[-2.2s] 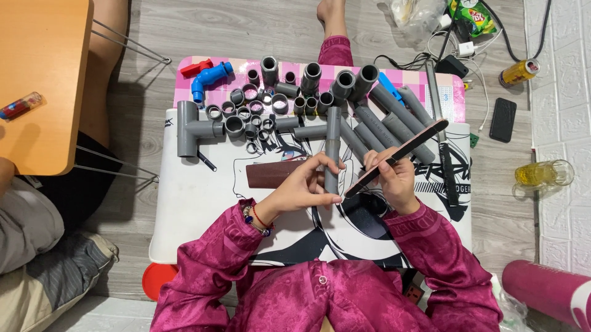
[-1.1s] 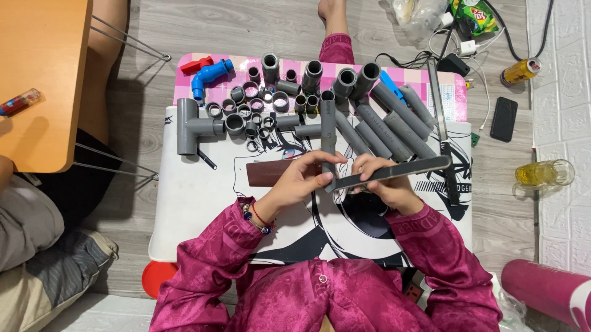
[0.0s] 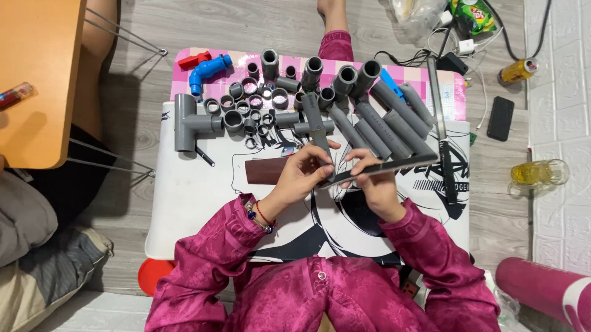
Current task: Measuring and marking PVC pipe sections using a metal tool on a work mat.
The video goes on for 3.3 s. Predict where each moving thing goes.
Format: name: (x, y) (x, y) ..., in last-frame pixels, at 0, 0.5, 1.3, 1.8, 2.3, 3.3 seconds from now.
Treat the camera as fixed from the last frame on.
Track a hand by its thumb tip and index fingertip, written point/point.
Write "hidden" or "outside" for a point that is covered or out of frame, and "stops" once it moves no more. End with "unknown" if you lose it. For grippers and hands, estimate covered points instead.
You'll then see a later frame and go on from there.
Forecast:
grey PVC pipe section: (318, 136) (322, 135) (387, 165) stops
long black nail file: (379, 169) (430, 150) (426, 137) (422, 140) stops
left hand: (333, 169)/(330, 162) (333, 169)/(330, 160) (239, 294)/(230, 299) (62, 175)/(74, 165) (136, 226)/(147, 215) unknown
right hand: (365, 173)/(358, 169) (454, 133)/(435, 145) (435, 134)/(420, 144) (435, 133)/(415, 144) (432, 134)/(413, 146) (430, 135)/(411, 148)

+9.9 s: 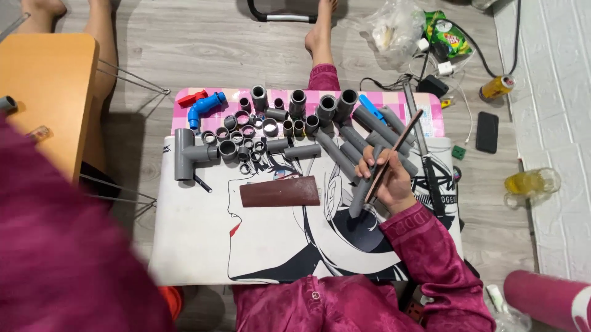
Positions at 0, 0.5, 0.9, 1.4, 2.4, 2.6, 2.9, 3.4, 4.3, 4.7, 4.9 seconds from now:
grey PVC pipe section: (366, 181) (366, 179) (359, 176) (316, 170) (304, 168) (296, 161) (304, 160) (288, 171) (285, 153) (289, 158) (290, 157)
long black nail file: (393, 154) (394, 154) (386, 157) (399, 163) (365, 185) (376, 168) (376, 176) (375, 182) (381, 179) (372, 185) (370, 186)
right hand: (399, 148)/(384, 162) (400, 150)/(383, 166) (391, 154)/(373, 165) (402, 166)/(385, 162) (353, 193)/(345, 194) (373, 172)/(363, 176) (374, 175)/(365, 181) (363, 178)/(360, 164) (371, 176)/(365, 162) (360, 182)/(354, 171) (359, 183)/(353, 171)

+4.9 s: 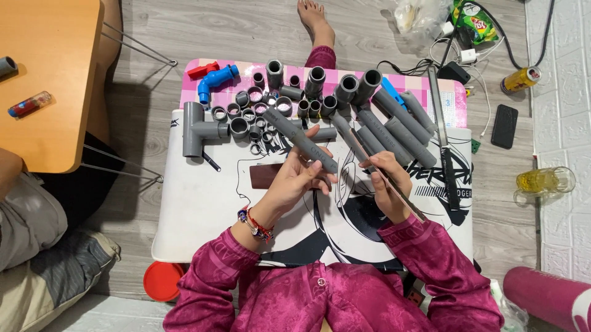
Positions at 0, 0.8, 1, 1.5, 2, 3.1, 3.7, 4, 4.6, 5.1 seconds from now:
grey PVC pipe section: (301, 140) (316, 158) (316, 159) (326, 161) (319, 159) (326, 161) (306, 132) (332, 147) (328, 144) (332, 146)
long black nail file: (384, 176) (370, 189) (380, 185) (373, 191) (384, 181) (373, 193) (409, 170) (386, 177) (378, 174) (385, 172)
left hand: (319, 162)/(316, 127) (332, 179)/(331, 160) (333, 179)/(333, 162) (339, 182)/(338, 163) (338, 179)/(338, 161) (342, 181)/(342, 164) (314, 160)/(323, 137) (328, 170)/(341, 152) (330, 169)/(339, 143) (333, 172)/(341, 146)
right hand: (372, 173)/(367, 160) (367, 196)/(367, 191) (369, 194)/(370, 188) (368, 199)/(368, 179) (367, 195)/(375, 166) (360, 201)/(369, 177) (418, 173)/(400, 167) (380, 188)/(373, 182) (373, 178)/(370, 173) (377, 175)/(374, 174)

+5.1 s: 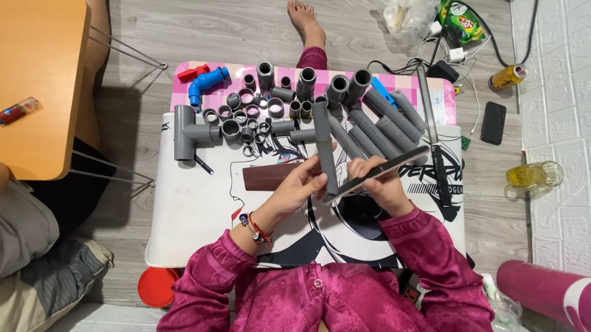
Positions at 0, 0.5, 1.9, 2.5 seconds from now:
long black nail file: (378, 172) (386, 165) (394, 159) (384, 166)
right hand: (370, 176)/(367, 174) (374, 171)/(368, 169) (393, 161)/(388, 164) (373, 170)/(370, 168)

